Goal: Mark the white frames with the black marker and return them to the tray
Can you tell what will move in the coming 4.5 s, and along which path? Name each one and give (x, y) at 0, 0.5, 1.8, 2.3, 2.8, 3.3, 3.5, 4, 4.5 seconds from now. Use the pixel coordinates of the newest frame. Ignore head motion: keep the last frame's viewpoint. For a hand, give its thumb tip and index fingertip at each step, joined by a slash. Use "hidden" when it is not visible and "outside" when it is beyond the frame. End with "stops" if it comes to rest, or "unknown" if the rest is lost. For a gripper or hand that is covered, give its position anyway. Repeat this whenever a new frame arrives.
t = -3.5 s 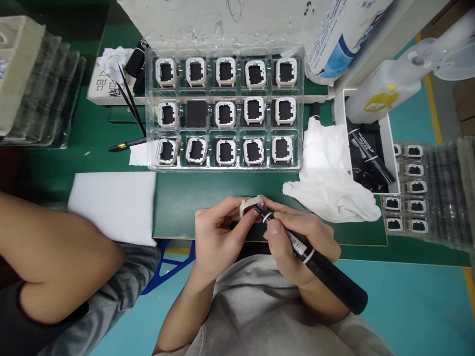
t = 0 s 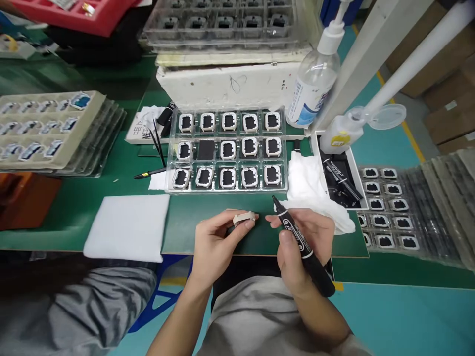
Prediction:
black marker: (303, 247) (306, 254) (308, 255) (305, 259) (291, 258) (290, 258) (291, 257) (290, 261) (294, 254)
white square frame: (244, 219) (187, 146) hidden (205, 150) stops
white square frame: (228, 149) (228, 149) (230, 147) (244, 210) (248, 216) stops
left hand: (253, 219)/(251, 216) (195, 146)/(169, 140) (221, 144)/(219, 147) (251, 203)/(250, 201) (258, 219)/(256, 213) (258, 222)/(255, 220) (256, 223)/(255, 220) stops
right hand: (283, 232)/(298, 216) (280, 233)/(314, 212) (283, 230)/(287, 216) (271, 236)/(283, 227) (259, 229)/(259, 230) stops

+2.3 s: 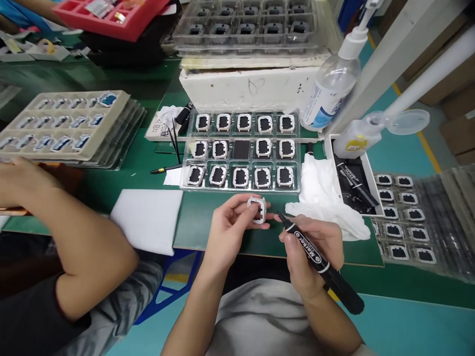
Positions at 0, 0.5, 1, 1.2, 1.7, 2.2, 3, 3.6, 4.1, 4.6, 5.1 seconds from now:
black marker: (321, 262) (307, 260) (306, 259) (307, 259) (305, 263) (309, 256) (299, 265) (305, 263) stops
white square frame: (257, 210) (260, 217) stops
left hand: (265, 203)/(262, 201) (270, 220)/(268, 214) (270, 223)/(267, 221) (268, 224)/(267, 221) (265, 223)/(268, 220) (265, 222)/(266, 221) (267, 225)/(265, 223) (273, 225)/(267, 219) (275, 228)/(268, 221) (272, 228)/(268, 223) (270, 227)/(268, 222)
right hand: (285, 237)/(298, 229) (272, 229)/(275, 230) (271, 228)/(274, 226) (272, 228)/(274, 227) (271, 230)/(272, 228) (272, 228)/(275, 230) (268, 230)/(267, 233) (272, 231)/(273, 234) stops

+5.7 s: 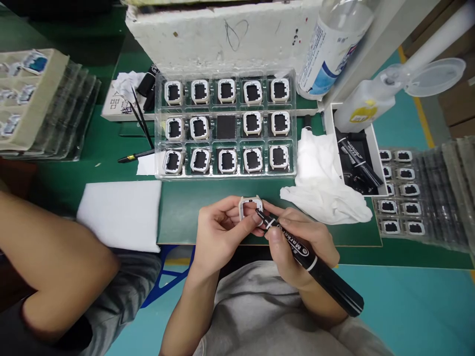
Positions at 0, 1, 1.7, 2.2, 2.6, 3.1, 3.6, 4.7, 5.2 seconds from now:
black marker: (310, 262) (307, 266) (308, 260) (344, 265) (446, 225) (363, 141) (342, 141) (346, 127) (340, 109)
white square frame: (251, 209) (249, 211) (246, 208) (248, 208) (254, 209) (256, 208) stops
left hand: (265, 213)/(261, 209) (266, 215)/(260, 209) (260, 208)/(256, 200) (261, 211)/(256, 211) (267, 214)/(261, 209) (266, 213)/(265, 210) stops
right hand: (269, 229)/(273, 229) (272, 233)/(273, 230) (286, 235)/(293, 225) (312, 233)/(325, 221) (411, 235)/(415, 218) (352, 148)/(356, 131) (342, 150)/(335, 140) (353, 134)/(340, 129) (371, 204)/(358, 188)

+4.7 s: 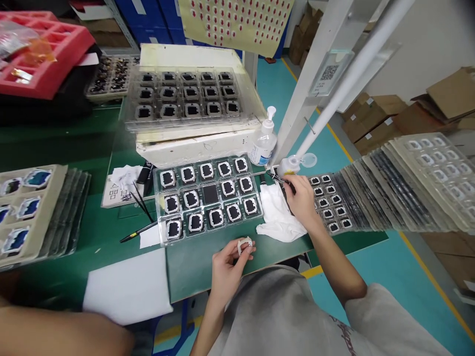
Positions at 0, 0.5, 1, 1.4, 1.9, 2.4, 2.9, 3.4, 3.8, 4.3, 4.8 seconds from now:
black marker: (281, 181) (274, 174) stops
white wiping cloth: (278, 216) (278, 216) (276, 208) (276, 209) (282, 197) (283, 193) (282, 193) (282, 193) (284, 191) (284, 192) (277, 203)
right hand: (285, 183)/(279, 180) (302, 224)/(293, 216) (262, 234)/(254, 228) (288, 211)/(284, 205) (298, 166)/(292, 165) (298, 155)/(293, 156) (297, 168)/(289, 159) (302, 174)/(291, 159) (303, 172)/(291, 159) (295, 164)/(292, 160) (298, 198)/(299, 194)

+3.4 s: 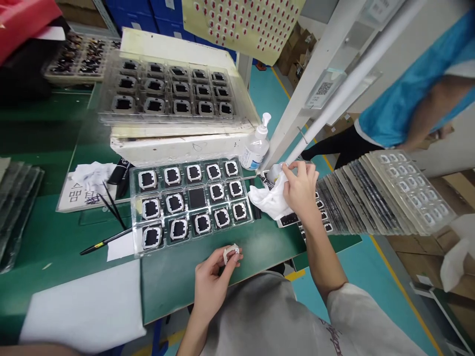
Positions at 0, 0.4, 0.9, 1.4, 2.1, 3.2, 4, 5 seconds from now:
white square frame: (231, 253) (230, 251) (231, 251) (230, 252) (235, 242) (239, 246) stops
white wiping cloth: (272, 198) (273, 196) (273, 197) (268, 208) (261, 210) (269, 212) (274, 199) (273, 198)
left hand: (236, 254)/(238, 252) (237, 253)/(237, 252) (237, 252)/(238, 251) (236, 252)/(237, 251) (245, 240)/(241, 240) (246, 247)/(244, 244) stops
right hand: (291, 180)/(281, 165) (292, 178)/(282, 165) (285, 170)/(282, 165) (289, 204)/(291, 199) (257, 231)/(254, 230) (287, 200)/(286, 196) (286, 168)/(283, 163) (291, 179)/(279, 165)

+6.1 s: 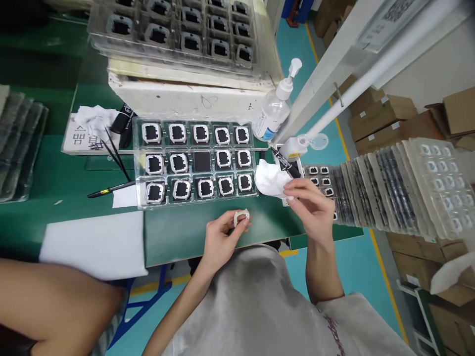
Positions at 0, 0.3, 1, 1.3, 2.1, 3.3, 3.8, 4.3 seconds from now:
white wiping cloth: (273, 181) (276, 189) (272, 192) (267, 191) (267, 192) (266, 191) (260, 195) (262, 194)
right hand: (288, 198)/(284, 194) (307, 213)/(308, 211) (275, 218)/(271, 225) (264, 218)/(262, 210) (257, 219)/(255, 217) (252, 216)/(250, 220) (265, 217)/(268, 217) (283, 203)/(282, 202)

